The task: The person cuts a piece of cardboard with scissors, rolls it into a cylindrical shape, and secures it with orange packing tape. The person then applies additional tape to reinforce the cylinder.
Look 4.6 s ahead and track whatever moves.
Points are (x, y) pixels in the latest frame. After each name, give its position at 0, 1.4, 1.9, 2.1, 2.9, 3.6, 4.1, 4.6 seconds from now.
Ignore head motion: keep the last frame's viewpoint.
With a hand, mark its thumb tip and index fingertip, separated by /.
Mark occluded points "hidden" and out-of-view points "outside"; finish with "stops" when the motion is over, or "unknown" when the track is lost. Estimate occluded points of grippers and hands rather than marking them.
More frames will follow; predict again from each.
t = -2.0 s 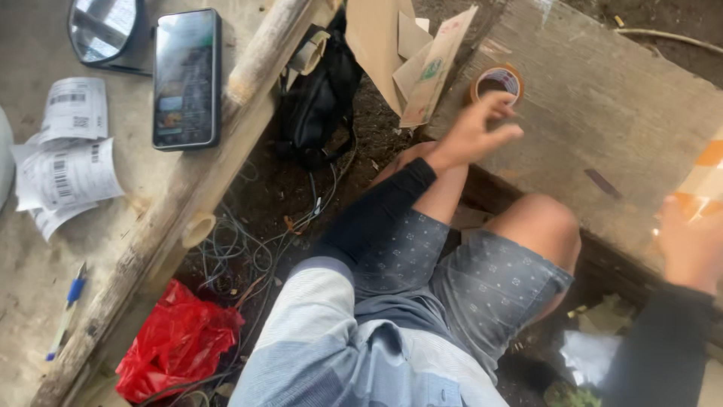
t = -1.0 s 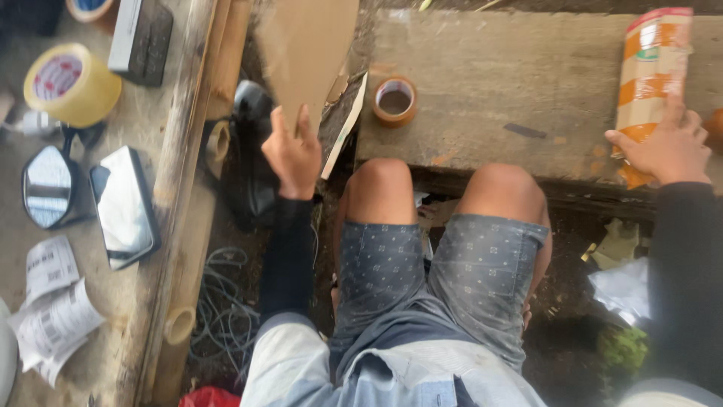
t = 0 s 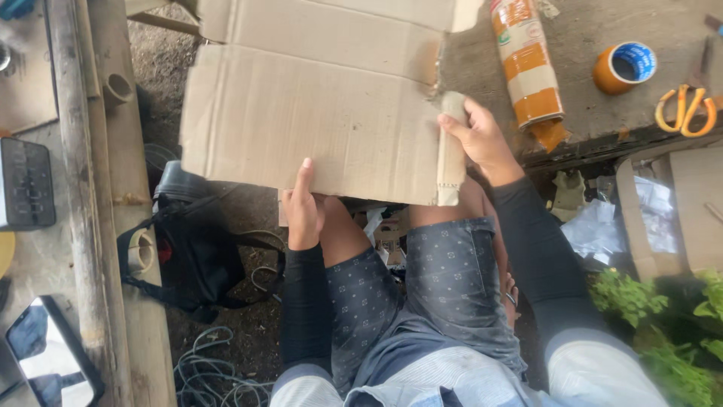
large cardboard sheet: (322, 96) (334, 142) (188, 267) (170, 276) (356, 120) (358, 139) (370, 148) (389, 159)
orange-handled scissors: (689, 99) (693, 125) (414, 151) (463, 149) (706, 137) (681, 341) (695, 387) (601, 261)
orange tape roll with red-white core: hidden hidden hidden hidden (686, 111) (624, 139) hidden hidden
left hand: (305, 162)/(307, 149) (422, 205)/(418, 186) (343, 268)/(360, 237) (327, 286)/(340, 249) (360, 175)/(373, 174) (325, 166)/(314, 163) (293, 153)/(286, 148) unknown
right hand: (442, 119)/(440, 106) (663, 122)/(689, 113) (396, 141)/(400, 126) (334, 120)/(331, 110) (696, 115)/(711, 118) (707, 341)/(652, 307) outside/(671, 331) (638, 294)/(566, 271)

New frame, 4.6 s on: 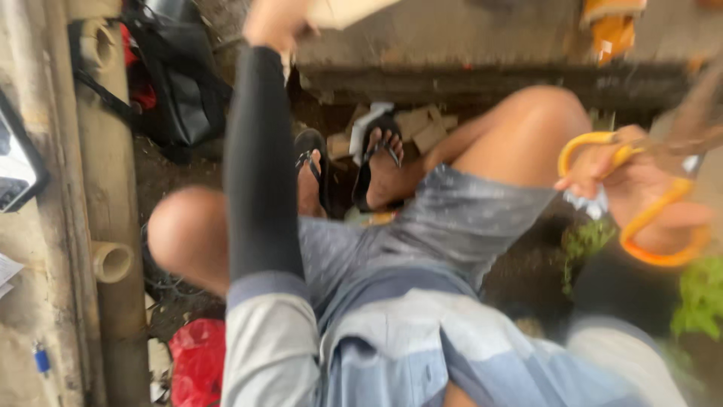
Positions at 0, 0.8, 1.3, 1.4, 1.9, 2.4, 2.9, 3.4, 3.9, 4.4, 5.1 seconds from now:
large cardboard sheet: (413, 17) (443, 52) (452, 61) (451, 60) (450, 65) (449, 45) (445, 55) (451, 69) (426, 75) (427, 66) (436, 46)
orange-handled scissors: (644, 175) (426, 183) (410, 167) (408, 169) (401, 170) (399, 164) (385, 138) (381, 158) (373, 166) (375, 154) (359, 119)
right hand: (685, 214)/(593, 181) (417, 178)/(419, 201) (398, 162)/(408, 180) (395, 166)/(411, 184) (389, 166)/(409, 190) (395, 155)/(403, 188) (376, 118)/(391, 169) (366, 142)/(390, 184) (357, 144)/(377, 188) (354, 133)/(373, 177) (348, 100)/(363, 144)

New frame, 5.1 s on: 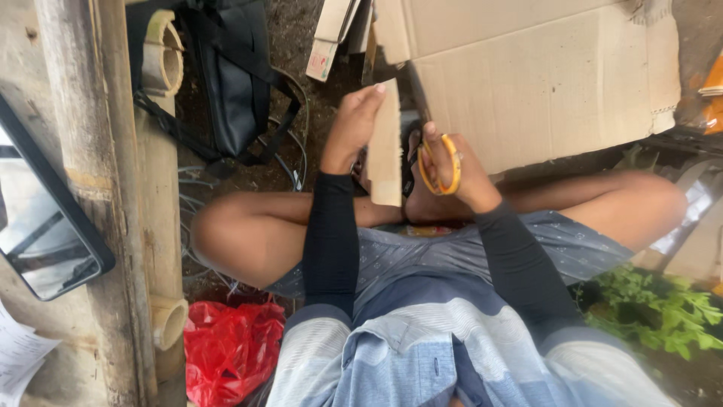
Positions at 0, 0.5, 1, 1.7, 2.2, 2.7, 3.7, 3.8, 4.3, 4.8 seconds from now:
large cardboard sheet: (531, 68) (531, 68) (494, 52) (479, 48) (525, 42) (515, 69) (525, 82) (534, 68) (534, 29) (540, 19)
orange-handled scissors: (435, 147) (491, 214) (527, 176) (629, 4) (502, 181) (454, 159) (438, 143) (441, 115) (435, 74) (448, 87)
narrow cardboard strip: (385, 144) (282, 133) stops
left hand: (374, 92)/(379, 100) (392, 67)/(372, 84) (372, 83)/(379, 95) (356, 74)/(361, 75) (399, 68)/(401, 77) (395, 102)/(391, 118) (382, 71)/(387, 93) (382, 53)/(389, 72) (373, 18)/(372, 47) (348, 20)/(341, 41)
right hand: (429, 125)/(430, 172) (497, 219)/(485, 238) (509, 181)/(527, 189) (596, 3)/(611, 40) (505, 176)/(483, 191) (448, 143)/(452, 184) (428, 128)/(439, 174) (430, 103)/(441, 152) (429, 54)/(440, 109) (435, 67)/(457, 119)

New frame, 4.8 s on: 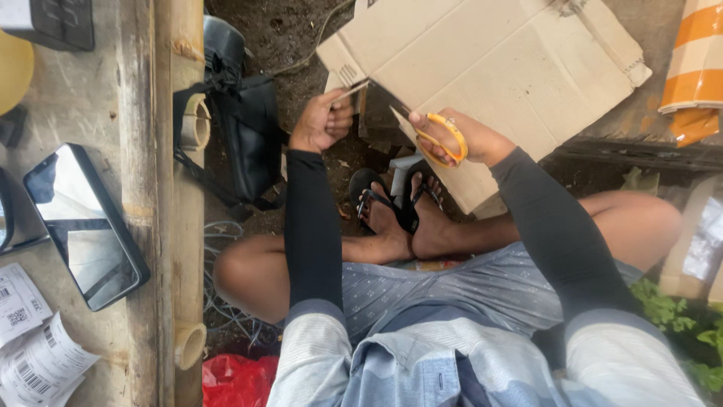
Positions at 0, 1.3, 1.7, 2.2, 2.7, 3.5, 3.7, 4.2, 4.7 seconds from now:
orange-taped cardboard cylinder: (697, 62) (697, 62) (697, 62) (697, 62) (697, 62) (712, 39) (712, 38) (432, 41) (442, 54)
large cardboard sheet: (491, 68) (494, 86) (489, 80) (493, 83) (482, 54) (505, 64) (501, 63) (498, 56) (498, 56)
orange-handled scissors: (427, 128) (397, 119) (392, 116) (385, 98) (678, 110) outside stops
left hand: (345, 89)/(341, 105) (357, 78)/(367, 100) (354, 75)/(365, 96) (331, 119)/(316, 142) (376, 129)/(368, 120) (390, 134)/(378, 106) (392, 131)/(384, 108) (389, 93)/(390, 76) (406, 92)/(403, 82)
right hand: (412, 113)/(441, 154) (384, 101)/(400, 145) (378, 106)/(404, 143) (382, 108)/(385, 118) (681, 104)/(697, 94) (674, 78)/outside (684, 85)/outside (421, 82)/(467, 24) (427, 84)/(473, 28)

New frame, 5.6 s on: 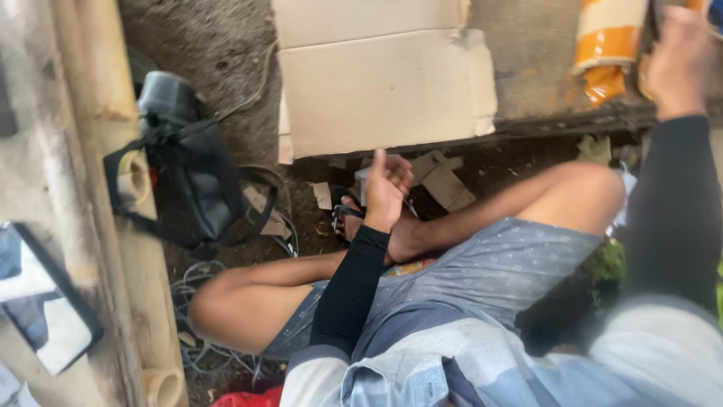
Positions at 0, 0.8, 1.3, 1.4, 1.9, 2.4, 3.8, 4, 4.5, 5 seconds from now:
orange-taped cardboard cylinder: (610, 34) (610, 34) (610, 34) (610, 34) (589, 14) (445, 15) (594, 100) stops
large cardboard sheet: (382, 68) (392, 83) (395, 59) (400, 58) (396, 60) (382, 64) (435, 111) (424, 120) (421, 132) (419, 131)
orange-handled scissors: (648, 68) (658, 58) (709, 44) (655, 41) (649, 22) (482, 19) (568, 169) (458, 246) (428, 210) (427, 212)
left hand: (380, 156)/(389, 162) (328, 149)/(329, 157) (351, 151)/(355, 153) (352, 145)/(357, 152) (397, 158)/(402, 156) (401, 155)/(406, 157) (398, 174)/(403, 172) (392, 164)/(396, 164) (391, 174)/(395, 174) (393, 177)/(397, 173)
right hand: (657, 19)/(657, 11) (645, 78)/(680, 54) (667, 45)/(702, 48) (617, 42)/(681, 27) (588, 44)/outside (492, 63)/(514, 16) (568, 152)/(550, 154) (461, 246)/(450, 259) (420, 213)/(422, 214) (415, 213)/(433, 228)

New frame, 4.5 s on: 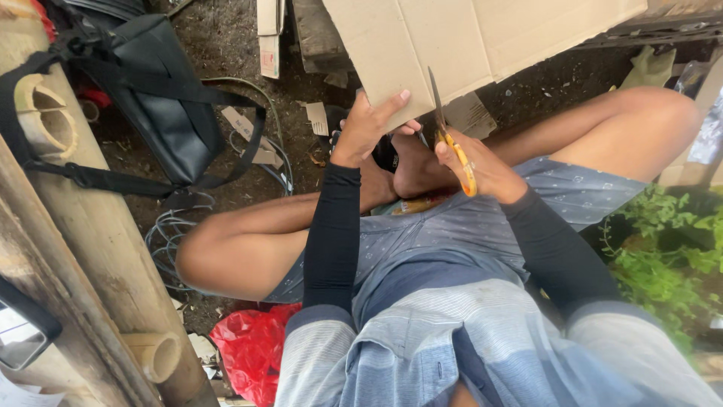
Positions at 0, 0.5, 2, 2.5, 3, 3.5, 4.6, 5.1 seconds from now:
large cardboard sheet: (474, 40) (479, 35) (475, 67) (453, 82) (446, 85) (444, 83) (445, 73) (442, 97)
orange-handled scissors: (448, 141) (447, 143) (456, 160) (428, 152) (419, 163) (422, 153) (453, 147) (449, 135)
left hand: (404, 93)/(409, 91) (406, 96)/(411, 89) (388, 85)/(375, 75) (369, 116)/(376, 140) (346, 75)/(350, 81) (353, 88)/(357, 95) (327, 39)/(331, 36) (339, 74)/(342, 68)
right hand: (440, 146)/(438, 145) (432, 145)/(451, 162) (466, 130)/(452, 188) (421, 139)/(407, 179) (411, 155)/(430, 197) (408, 150)/(434, 178) (462, 131)/(455, 192) (444, 117)/(465, 174)

